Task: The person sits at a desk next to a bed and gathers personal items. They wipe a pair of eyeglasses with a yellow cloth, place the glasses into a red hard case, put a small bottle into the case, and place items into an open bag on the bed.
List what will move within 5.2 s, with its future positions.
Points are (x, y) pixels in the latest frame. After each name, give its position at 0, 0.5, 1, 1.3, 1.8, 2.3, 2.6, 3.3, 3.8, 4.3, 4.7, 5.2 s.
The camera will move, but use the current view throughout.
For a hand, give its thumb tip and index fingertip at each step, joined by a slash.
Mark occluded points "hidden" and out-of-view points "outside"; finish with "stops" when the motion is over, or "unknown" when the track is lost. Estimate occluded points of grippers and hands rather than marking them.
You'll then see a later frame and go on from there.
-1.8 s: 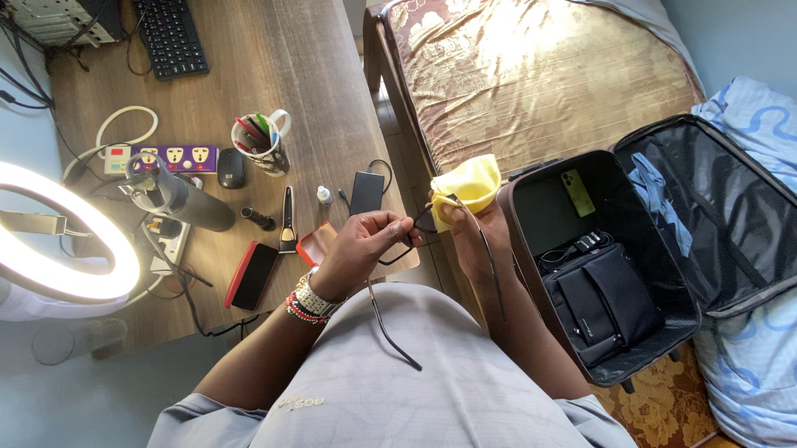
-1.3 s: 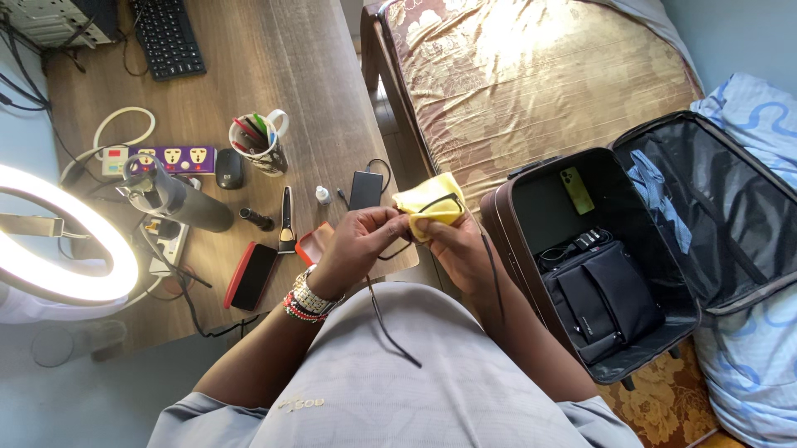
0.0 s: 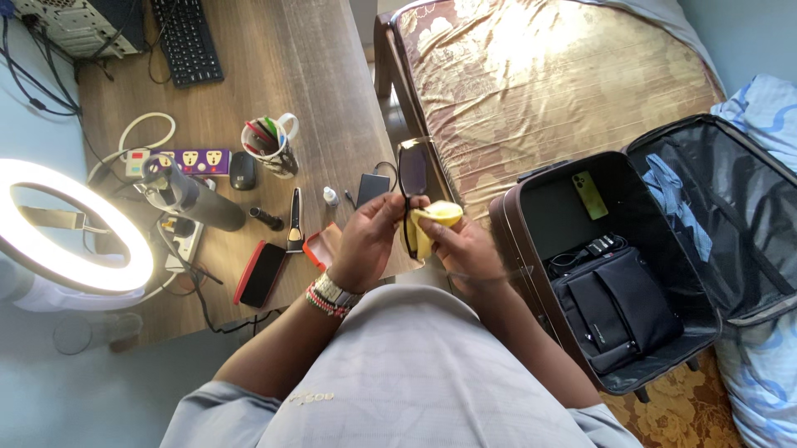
black-framed eyeglasses: (410, 197) (370, 216) (331, 208) (314, 207) (269, 190) (272, 195) (282, 202) (270, 207) (283, 208) (297, 189) (284, 197) (223, 217)
yellow cleaning cloth: (435, 220) (400, 246) (343, 218) (334, 196) (301, 212) (283, 218) (295, 194) (270, 222) (294, 200) (317, 200) (305, 226) (302, 242)
left hand: (394, 196)/(416, 202) (360, 221)/(374, 214) (321, 212)/(337, 217) (308, 211)/(319, 207) (251, 188)/(259, 188) (255, 196)/(269, 196) (265, 208)/(281, 208) (265, 202)/(279, 205) (280, 207)/(292, 208) (288, 189)/(296, 192) (273, 198)/(282, 196) (215, 226)/(222, 221)
right hand: (430, 220)/(422, 206) (406, 243)/(393, 241) (345, 223)/(338, 219) (335, 204)/(332, 201) (311, 219)/(305, 215) (285, 221)/(287, 220) (287, 202)/(293, 197) (263, 234)/(267, 233) (289, 209)/(290, 198) (316, 207)/(310, 206) (316, 223)/(309, 230) (307, 243)/(303, 250)

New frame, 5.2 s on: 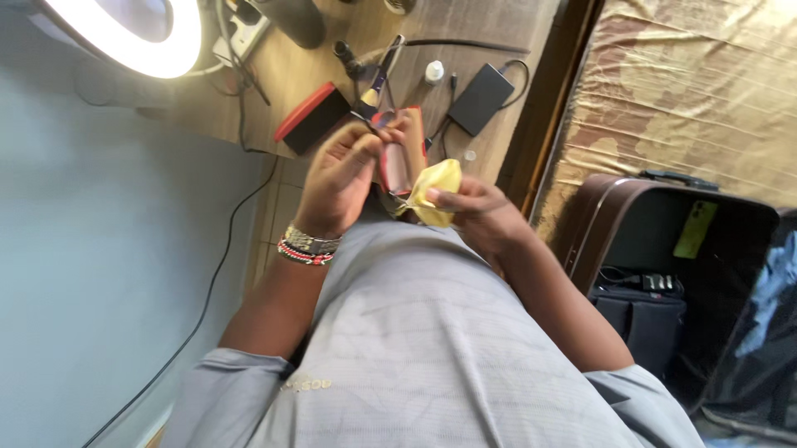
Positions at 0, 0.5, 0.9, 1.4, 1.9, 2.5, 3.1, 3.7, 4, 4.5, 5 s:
black-framed eyeglasses: (384, 134) (279, 143) (301, 148) (370, 153) (375, 156) (416, 155) (435, 159) (412, 173) (397, 135) stops
yellow cleaning cloth: (435, 193) (409, 161) (385, 165) (385, 165) (385, 165) (384, 164) (395, 159) (374, 144) (398, 153) (425, 172) (416, 174)
left hand: (371, 140)/(380, 140) (278, 149)/(286, 146) (306, 155)/(312, 148) (365, 157)/(374, 154) (371, 160)/(378, 155) (375, 157)/(372, 154) (380, 150)/(377, 148) (350, 123)/(357, 120) (375, 124)/(382, 124) (388, 156)/(404, 108) (390, 160)/(421, 152)
right hand: (437, 194)/(425, 193) (408, 178)/(413, 167) (398, 163)/(402, 132) (401, 159)/(412, 113) (388, 171)/(390, 139) (433, 155)/(427, 148) (447, 164)/(443, 155) (417, 154)/(419, 146) (426, 157)/(411, 150) (444, 163)/(428, 156) (434, 164)/(427, 155)

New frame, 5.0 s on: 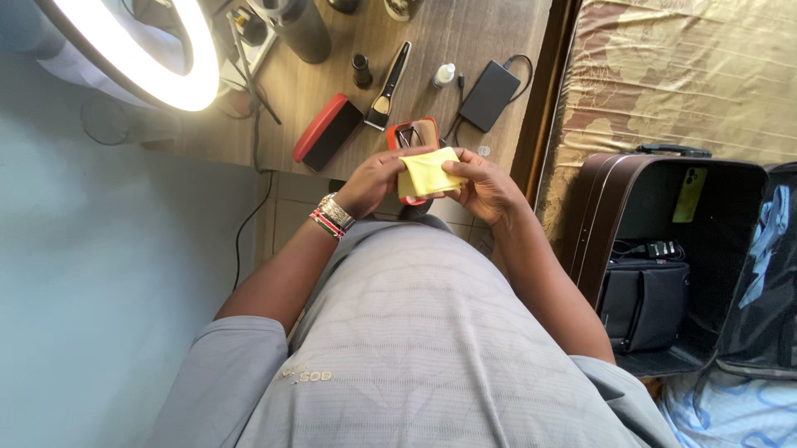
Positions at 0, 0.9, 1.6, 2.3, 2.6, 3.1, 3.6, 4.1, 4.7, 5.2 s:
yellow cleaning cloth: (430, 173) (422, 170) (418, 169) (423, 164) (428, 164) (412, 155) (416, 156) (411, 153) (376, 160) (342, 188)
left hand: (403, 162)/(432, 151) (414, 169)/(428, 142) (407, 175)/(422, 143) (401, 182)/(428, 163) (411, 199)/(422, 160) (406, 176)/(408, 168) (393, 171)/(406, 170) (399, 179)/(401, 166) (356, 167)/(370, 159) (312, 180)/(286, 145)
right hand: (447, 161)/(437, 153) (447, 154)/(450, 135) (431, 161)/(421, 160) (442, 145)/(428, 147) (439, 149)/(428, 140) (429, 150)/(419, 132) (429, 149)/(423, 142) (419, 150)/(416, 143) (387, 164)/(387, 158) (353, 185)/(351, 183)

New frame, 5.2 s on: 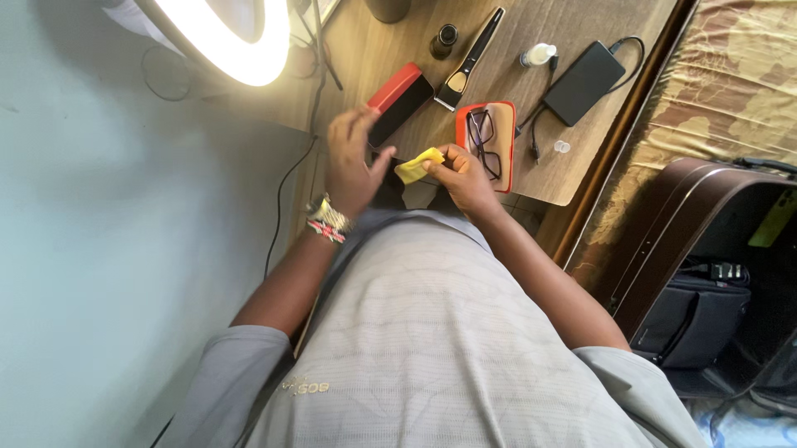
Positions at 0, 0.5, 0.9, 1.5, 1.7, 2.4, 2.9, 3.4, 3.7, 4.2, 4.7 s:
black-framed eyeglasses: (483, 146) (483, 146) (483, 146) (539, 166) (540, 168) (503, 162) (458, 146) (439, 132) (434, 127) (439, 129) (431, 125)
yellow cleaning cloth: (418, 165) (445, 178) (470, 188) (523, 181) (514, 173) (470, 180) (442, 147) (430, 136) (431, 140) (430, 142) (430, 128)
red hard glasses case with black lining: (397, 103) (396, 110) (401, 114) (423, 119) (422, 121) (403, 120) (399, 128) (398, 126) (399, 123) (401, 127) (404, 126)
left hand: (390, 153)/(373, 112) (380, 136)/(372, 106) (385, 133)/(379, 110) (417, 141)/(403, 114) (421, 143)/(404, 111) (390, 130)/(408, 125) (399, 150)/(388, 123) stops
right hand: (428, 164)/(426, 161) (450, 173)/(447, 164) (477, 182)/(473, 170) (514, 177)/(528, 170) (505, 172)/(520, 164) (459, 152)/(455, 162) (427, 142)/(429, 149) (415, 133)/(433, 139) (419, 134)/(433, 136) (430, 133)/(438, 120) (427, 121)/(437, 104)

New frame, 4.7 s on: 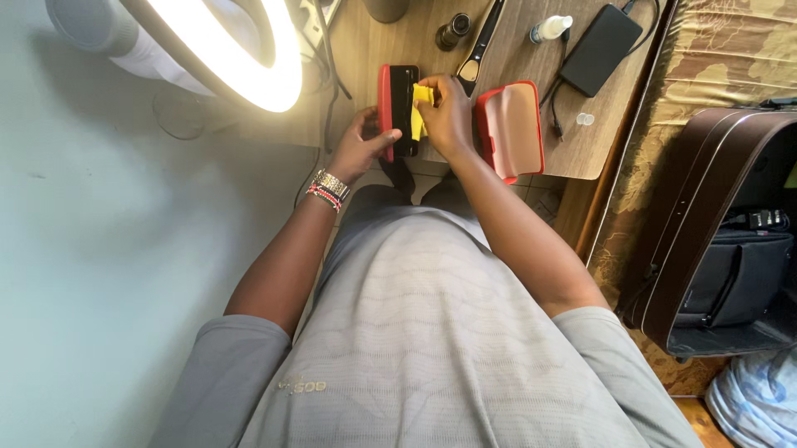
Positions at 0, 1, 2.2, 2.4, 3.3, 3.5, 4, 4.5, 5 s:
red hard glasses case with black lining: (398, 111) (400, 112) (395, 109) (395, 107) (403, 112) (400, 113) (443, 131) (558, 189) (602, 224)
left hand: (395, 134)/(380, 110) (400, 134)/(383, 108) (397, 133)/(377, 109) (397, 132)/(378, 107) (410, 150)/(384, 115) (409, 148)/(380, 113) (423, 163)/(427, 149) (521, 213)/(528, 199) (591, 190)/(594, 187)
right hand: (416, 102)/(424, 82) (418, 118)/(424, 115) (419, 142)/(412, 130) (421, 137)/(418, 113) (405, 126)/(417, 111) (400, 133)/(409, 123) (454, 130)/(449, 119) (587, 195)/(580, 177) (622, 256)/(618, 238)

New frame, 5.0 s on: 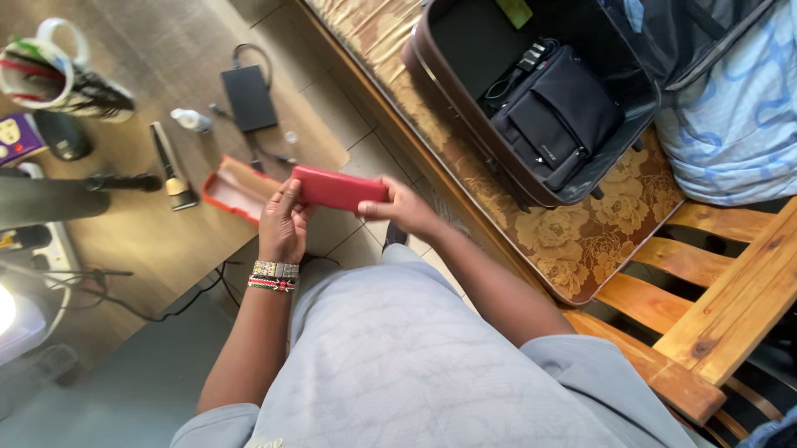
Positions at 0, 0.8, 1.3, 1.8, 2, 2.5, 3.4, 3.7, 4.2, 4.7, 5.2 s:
red hard glasses case with black lining: (339, 190) (419, 116) (419, 107) (462, 80) (476, 106) (443, 121) (478, 79) hidden hidden hidden hidden
orange-red glasses case with beige lining: (242, 192) (242, 192) (242, 192) (242, 192) (242, 192) (242, 192) (242, 192) (242, 192) (242, 192) (274, 190) (273, 182)
left hand: (293, 182)/(304, 174) (404, 104)/(406, 112) (404, 75)/(404, 71) (438, 59)/(433, 54) (450, 61)/(445, 51) (473, 69)/(471, 63) (438, 87)/(433, 91) (407, 99)/(399, 104) (193, 210)/(196, 211) (260, 202)/(243, 203) (266, 190)/(266, 181)
right hand: (364, 202)/(362, 187) (448, 135)/(438, 130) (449, 124)/(440, 117) (490, 95)/(485, 82) (492, 115)/(491, 106) (457, 128)/(463, 123) (503, 59)/(502, 61) (439, 4)/(439, 8) (290, 188)/(291, 181) (304, 204)/(295, 179) (300, 186)/(260, 157)

